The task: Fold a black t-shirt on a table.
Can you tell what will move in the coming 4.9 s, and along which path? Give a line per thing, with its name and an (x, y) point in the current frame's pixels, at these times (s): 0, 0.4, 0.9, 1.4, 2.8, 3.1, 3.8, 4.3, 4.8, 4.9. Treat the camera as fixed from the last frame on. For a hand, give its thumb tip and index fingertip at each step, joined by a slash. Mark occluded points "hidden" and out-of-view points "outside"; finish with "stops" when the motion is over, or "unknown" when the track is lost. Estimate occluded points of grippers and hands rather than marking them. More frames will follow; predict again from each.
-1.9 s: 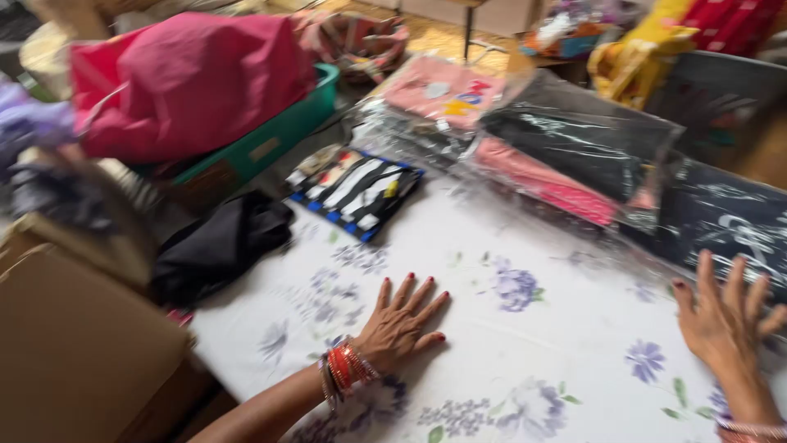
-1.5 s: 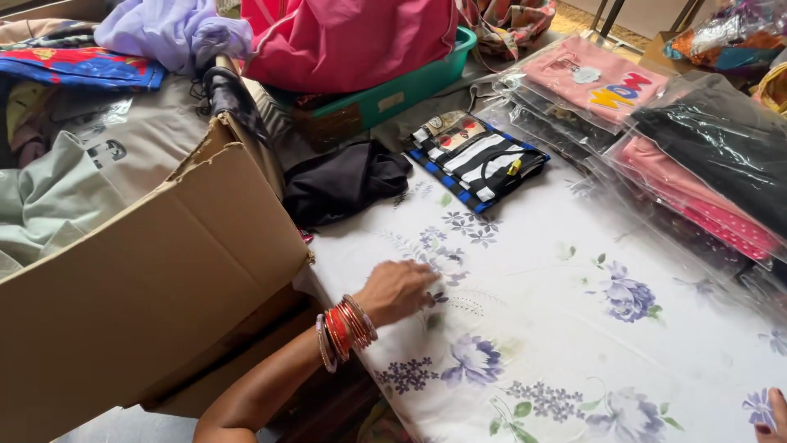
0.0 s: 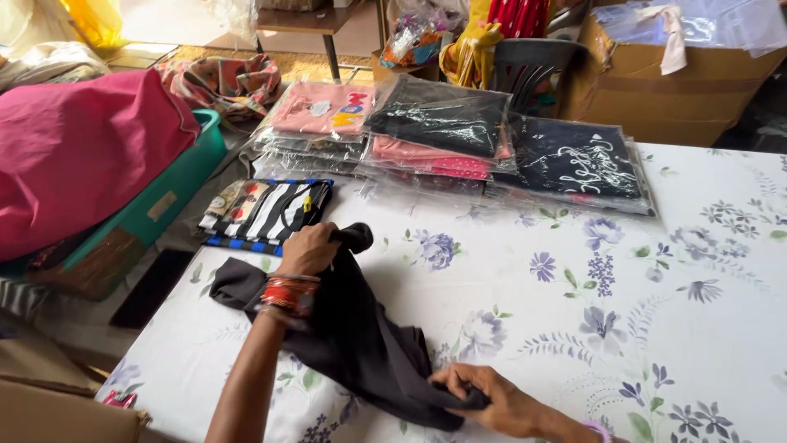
black long-sleeved t-shirt: (350, 335) (452, 271) (482, 314) (461, 354) (449, 328) (460, 317) (514, 395) (469, 332) (481, 344) (481, 345)
left hand: (340, 244)/(333, 236) (380, 192)/(378, 176) (416, 340)/(431, 331) (359, 367)/(374, 354) unknown
right hand: (450, 410)/(467, 392) (604, 247)/(591, 246) (756, 346)/(723, 327) outside (613, 388)/(605, 350) (628, 369)/(621, 344) (759, 430)/(743, 396) (546, 357)/(541, 332) (584, 358)/(600, 341) (595, 343)/(608, 333)

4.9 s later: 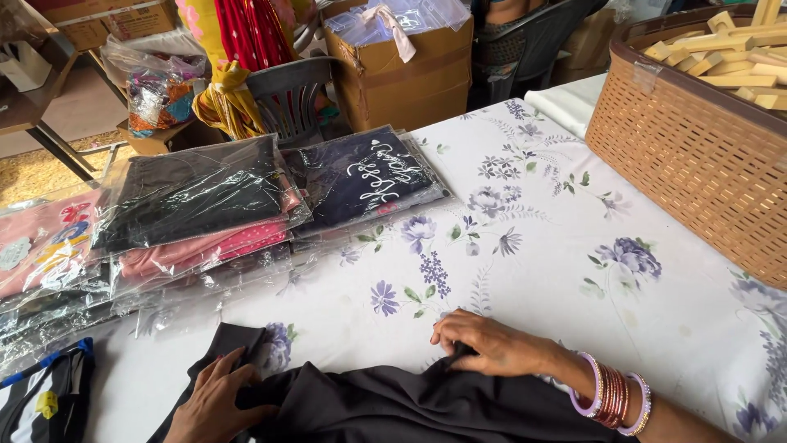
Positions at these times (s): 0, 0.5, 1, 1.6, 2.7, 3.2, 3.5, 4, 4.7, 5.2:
black long-sleeved t-shirt: (375, 406) (456, 351) (410, 334) (421, 357) (423, 349) (416, 376) (441, 368) (443, 391) (439, 401) (424, 380)
left hand: (273, 412)/(258, 376) (254, 319)/(249, 304) (250, 247)/(241, 240) (310, 329)/(285, 331) (346, 410)/(322, 378) outside outside outside (262, 420)/(230, 415) (247, 364)/(238, 359)
right hand: (454, 368)/(460, 352) (502, 219)/(502, 211) (474, 213)/(476, 200) (469, 234)/(474, 211) (511, 303)/(496, 278) (583, 390)/(569, 358) (650, 428)/(641, 408) (651, 409)/(640, 394) (610, 399)/(582, 371) outside/(450, 413)

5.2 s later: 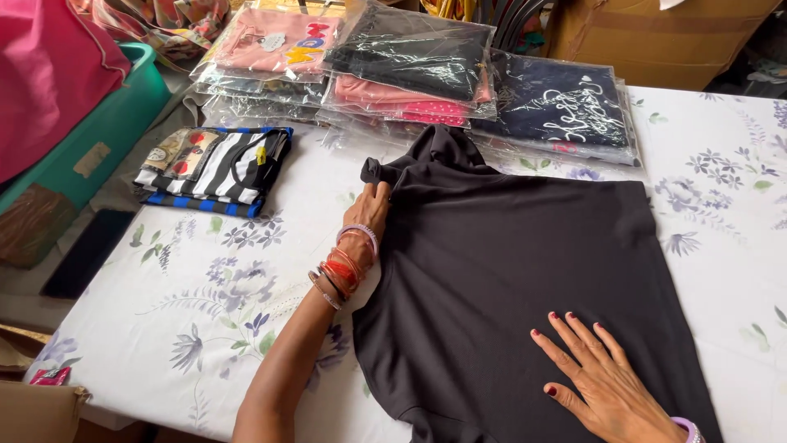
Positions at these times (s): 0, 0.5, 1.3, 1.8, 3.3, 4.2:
left hand: (385, 206)/(382, 198) (387, 323)/(350, 325) (479, 329)/(480, 269) (468, 235)/(451, 215) (415, 310)/(420, 267) (369, 351)/(364, 298)
right hand: (547, 392)/(540, 335) (549, 388)/(540, 333) (519, 400)/(518, 335) (601, 333)/(625, 283) (635, 346)/(654, 304) (655, 433)/(678, 373)

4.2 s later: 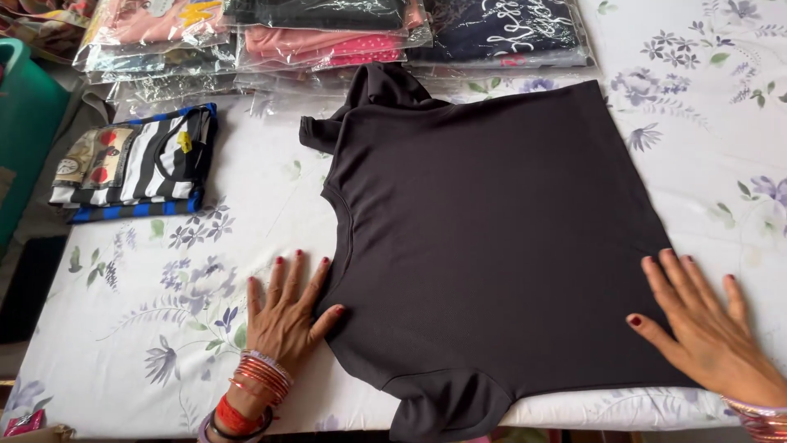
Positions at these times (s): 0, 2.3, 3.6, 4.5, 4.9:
black long-sleeved t-shirt: (486, 246) (494, 189) (496, 208) (476, 203) (480, 200)
left hand: (349, 311)/(332, 261) (381, 227)/(359, 211) (353, 304)/(350, 273) (351, 332)/(344, 288) (452, 326)/(460, 271)
right hand: (634, 321)/(650, 262) (673, 228)/(688, 205) (673, 247)/(681, 216) unknown

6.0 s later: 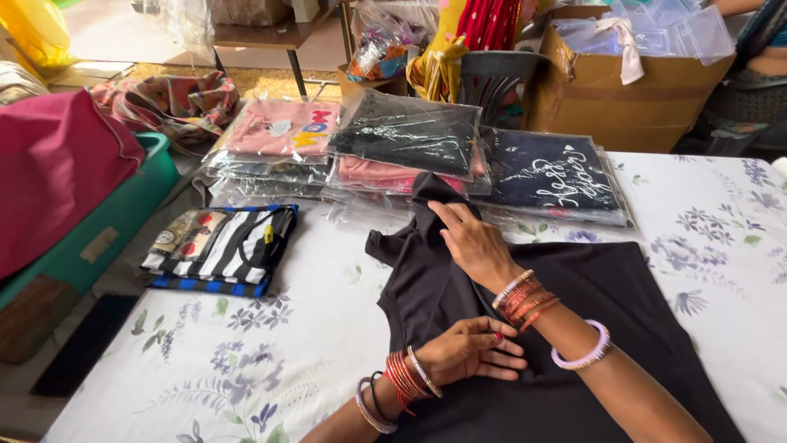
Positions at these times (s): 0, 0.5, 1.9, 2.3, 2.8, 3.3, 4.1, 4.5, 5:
black long-sleeved t-shirt: (529, 326) (516, 321) (546, 360) (550, 354) (550, 348) (547, 346) (549, 353) (558, 357) (562, 357)
left hand: (498, 334)/(512, 332) (496, 332)/(509, 329) (493, 354)/(507, 359) (496, 356)/(509, 363) (501, 349)/(506, 371) (508, 360)/(492, 364) outside outside/(485, 390) (524, 401)/(529, 374)
right hand: (446, 232)/(434, 204) (521, 184)/(516, 170) unknown

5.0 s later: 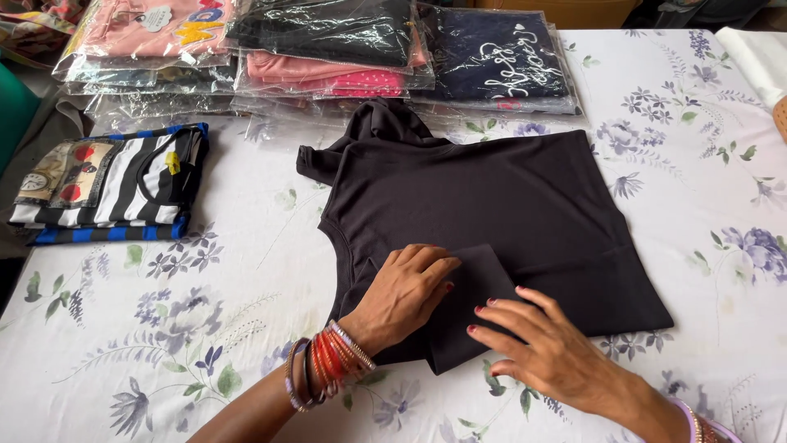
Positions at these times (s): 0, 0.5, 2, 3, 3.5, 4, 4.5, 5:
black long-sleeved t-shirt: (480, 240) (484, 243) (475, 242) (476, 242) (470, 222) (479, 246) (472, 284) (469, 277)
left hand: (447, 287)/(452, 261) (439, 296)/(438, 250) (460, 334)/(469, 287) (478, 269)/(473, 229) (380, 127)/(339, 102) (363, 135)/(340, 120) (339, 214)/(320, 201) (320, 266)/(331, 279)
right hand: (494, 365)/(478, 322) (477, 286)/(469, 262) (554, 280)/(532, 279) (505, 283)/(501, 235) (539, 143)/(526, 120) (566, 172)/(571, 159) (589, 241)/(592, 227) (587, 263)/(593, 262)

